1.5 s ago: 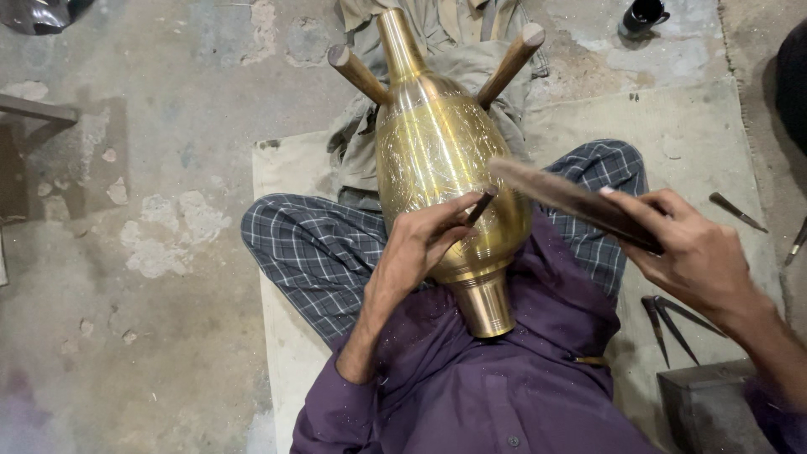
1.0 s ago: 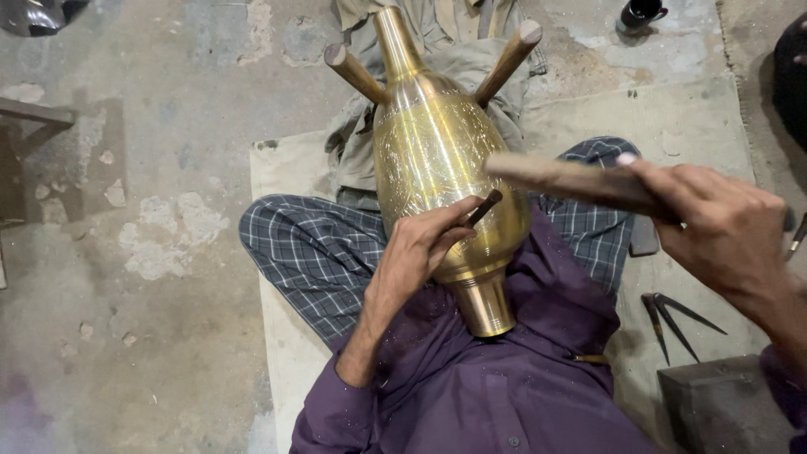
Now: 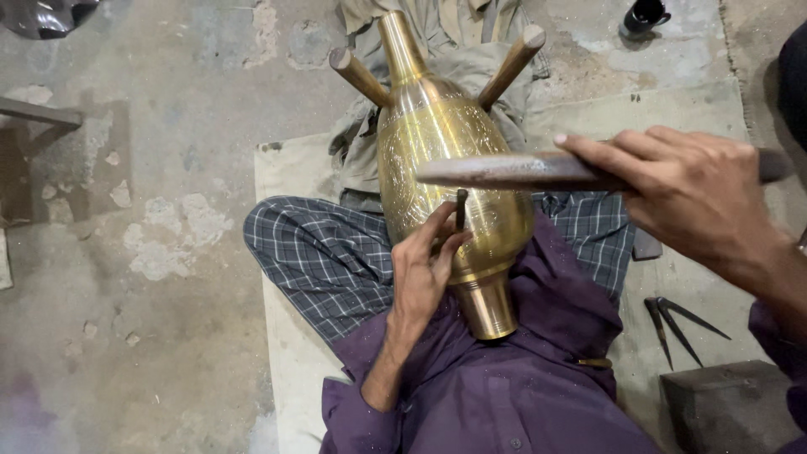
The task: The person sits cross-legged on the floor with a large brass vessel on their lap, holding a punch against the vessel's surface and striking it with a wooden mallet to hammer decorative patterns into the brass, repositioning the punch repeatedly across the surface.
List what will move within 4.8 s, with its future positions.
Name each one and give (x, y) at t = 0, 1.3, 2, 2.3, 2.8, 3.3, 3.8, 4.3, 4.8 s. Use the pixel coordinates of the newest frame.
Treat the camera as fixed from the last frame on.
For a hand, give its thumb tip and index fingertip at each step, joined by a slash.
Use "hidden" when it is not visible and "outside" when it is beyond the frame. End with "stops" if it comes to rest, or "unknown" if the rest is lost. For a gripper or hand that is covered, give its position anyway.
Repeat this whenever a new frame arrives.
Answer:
wooden mallet stick: (586, 170) (560, 179) (609, 193) (608, 194) (583, 218) (640, 193) (578, 183) (566, 174) (589, 166)
dark-handled punch: (460, 217) (444, 232) (582, 268) (593, 274) stops
light wooden-handled punch: (593, 363) (593, 363) (593, 363) (587, 344) (577, 315) (568, 287) (471, 166) (495, 169) (503, 176)
left hand: (458, 235)/(450, 201) (449, 249)/(433, 219) (549, 295)/(579, 270) (601, 367)/(614, 365) (598, 377)/(588, 369) (565, 316)/(573, 290) (473, 193)/(463, 146) (485, 200)/(491, 151) (491, 207)/(501, 162)
right hand: (614, 175)/(574, 145) (580, 177)/(538, 163) (634, 239)/(636, 188) (633, 247)/(627, 199) (605, 260)/(605, 212) (613, 244)/(626, 220) (535, 221)/(547, 208) (546, 234)/(563, 187) (549, 229)/(561, 210)

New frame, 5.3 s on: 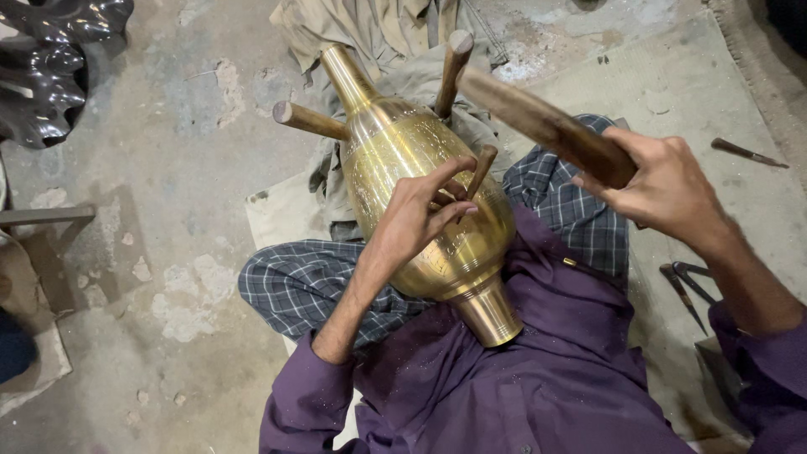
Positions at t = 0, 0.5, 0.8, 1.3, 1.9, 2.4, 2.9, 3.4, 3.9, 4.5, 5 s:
wooden mallet stick: (565, 134) (566, 154) (576, 149) (611, 154) (576, 188) (597, 216) (637, 194) (628, 142) (610, 191) (618, 198) (615, 209)
light wooden-handled punch: (477, 179) (480, 180) (484, 180) (492, 185) (505, 194) (518, 213) (511, 207) (490, 186) (487, 190) (500, 203) (502, 210)
left hand: (474, 210)/(475, 162) (477, 209)/(479, 164) (477, 210)/(480, 161) (481, 212)/(494, 166) (481, 216)/(509, 177) (489, 223)/(522, 203) (476, 215)/(506, 192) (479, 217)/(489, 171) (476, 218)/(488, 173) (472, 227)/(498, 184) (472, 228)/(502, 192)
right hand: (574, 188)/(587, 153) (594, 195)/(601, 166) (601, 194)/(607, 168) (598, 209)/(611, 173) (588, 233)/(599, 210) (578, 240)/(594, 225) (584, 237)/(599, 228) (600, 209)/(613, 178) (597, 230)/(605, 210) (597, 227)/(614, 202) (588, 238)/(603, 223)

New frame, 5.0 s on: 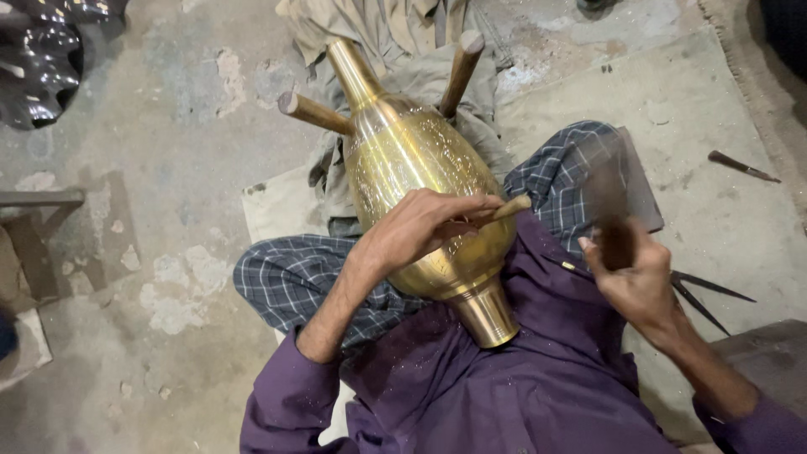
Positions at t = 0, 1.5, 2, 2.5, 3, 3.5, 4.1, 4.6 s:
wooden mallet stick: (612, 217) (580, 215) (584, 234) (645, 263) (594, 212) (570, 211) (611, 198) (583, 194)
light wooden-handled punch: (502, 212) (508, 209) (517, 231) (522, 246) (513, 199) (494, 193) (500, 196) (501, 196)
left hand: (471, 229)/(503, 195) (479, 224)/(513, 192) (487, 233)/(516, 218) (493, 235)/(523, 230) (485, 217)/(512, 183) (485, 224)/(492, 175) stops
right hand: (584, 244)/(599, 229) (601, 266)/(606, 234) (573, 264)/(594, 246) (584, 261)/(604, 251) (577, 260)/(593, 243) (584, 255)/(584, 202) (622, 242)/(624, 181) (622, 244)/(608, 185)

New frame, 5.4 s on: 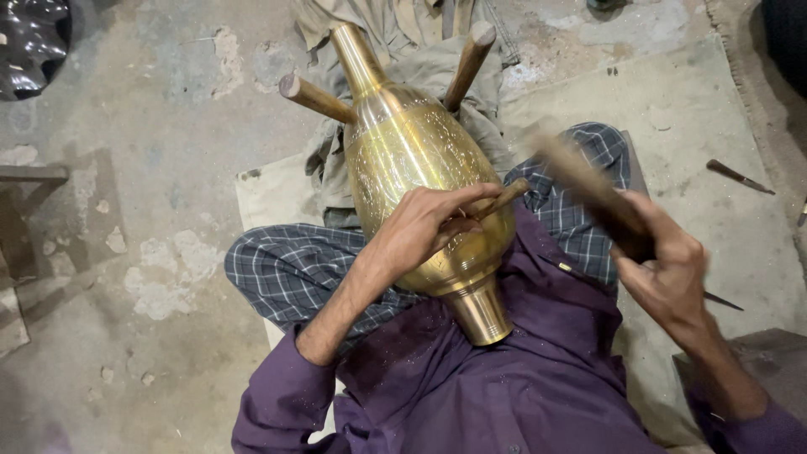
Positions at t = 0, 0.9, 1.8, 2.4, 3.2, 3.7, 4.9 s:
wooden mallet stick: (600, 202) (575, 209) (604, 194) (619, 141) (496, 138) (486, 164) (492, 152)
light wooden-handled punch: (499, 201) (506, 215) (494, 201) (467, 194) (422, 213) (416, 225) (422, 221)
left hand: (474, 228)/(498, 181) (472, 235)/(505, 205) (472, 229)/(492, 188) (458, 222)/(459, 177) (441, 224)/(405, 195) (443, 230)/(418, 218) (441, 222)/(419, 211)
right hand: (618, 243)/(625, 191) (602, 255)/(608, 209) (630, 217)/(634, 172) (623, 195)/(619, 122) (554, 153)/(501, 105) (563, 155)/(502, 121) (544, 136)/(485, 113)

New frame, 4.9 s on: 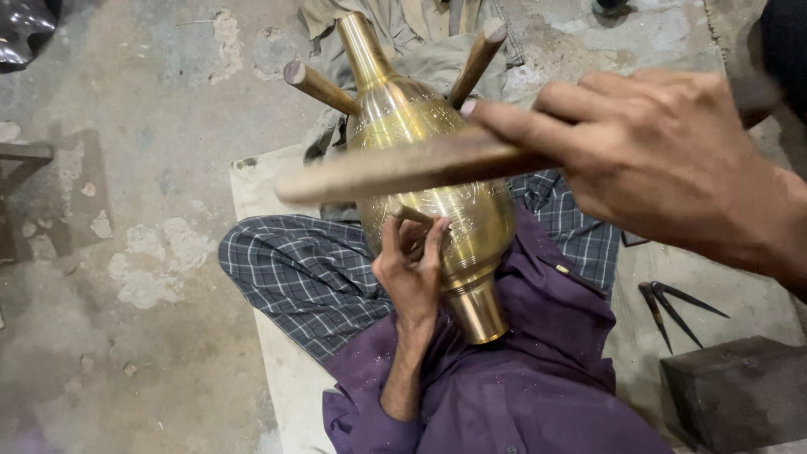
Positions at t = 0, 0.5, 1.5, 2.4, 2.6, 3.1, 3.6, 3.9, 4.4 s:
wooden mallet stick: (498, 151) (539, 134) (620, 179) (589, 213) (570, 225) (542, 235) (587, 259) (647, 239) (609, 226)
light wooden-handled punch: (420, 218) (433, 201) (496, 198) (485, 191) (488, 205) (504, 234) (510, 242) (499, 217) (508, 233)
left hand: (439, 220)/(417, 208) (447, 220)/(427, 187) (475, 226)/(494, 180) (469, 218)/(490, 174) (468, 233)/(493, 192) (473, 226)/(504, 220) (478, 238)/(506, 227) (464, 228)/(499, 205) (473, 239)/(505, 220)
right hand: (551, 138)/(493, 111) (601, 153)/(552, 97) (593, 228)/(611, 189) (594, 257)/(605, 218) (575, 271)/(585, 226) (551, 286)/(561, 238) (562, 283)/(585, 264) (570, 278)/(590, 261) (572, 270)/(591, 263)

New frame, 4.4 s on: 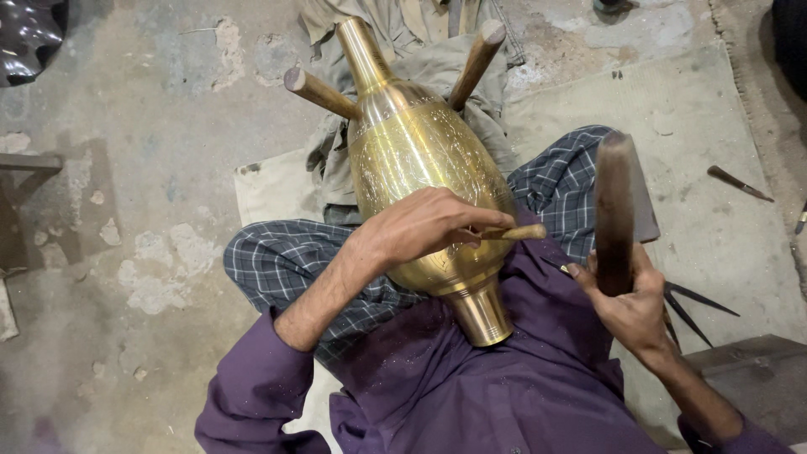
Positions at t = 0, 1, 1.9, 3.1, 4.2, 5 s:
wooden mallet stick: (614, 224) (582, 213) (585, 232) (574, 226) (582, 252) (648, 334)
light wooden-handled punch: (512, 233) (490, 208) (498, 221) (502, 212) (507, 241) (510, 257)
left hand: (476, 241)/(508, 220) (471, 234)/(487, 193) (463, 239)/(493, 202) (478, 239)/(501, 199) (481, 241)/(513, 224) (471, 252)/(498, 251)
right hand: (578, 269)/(597, 262) (619, 259)/(620, 224) (620, 275)/(617, 234) (594, 284)/(596, 233) (608, 285)/(613, 260) (596, 281)/(622, 279)

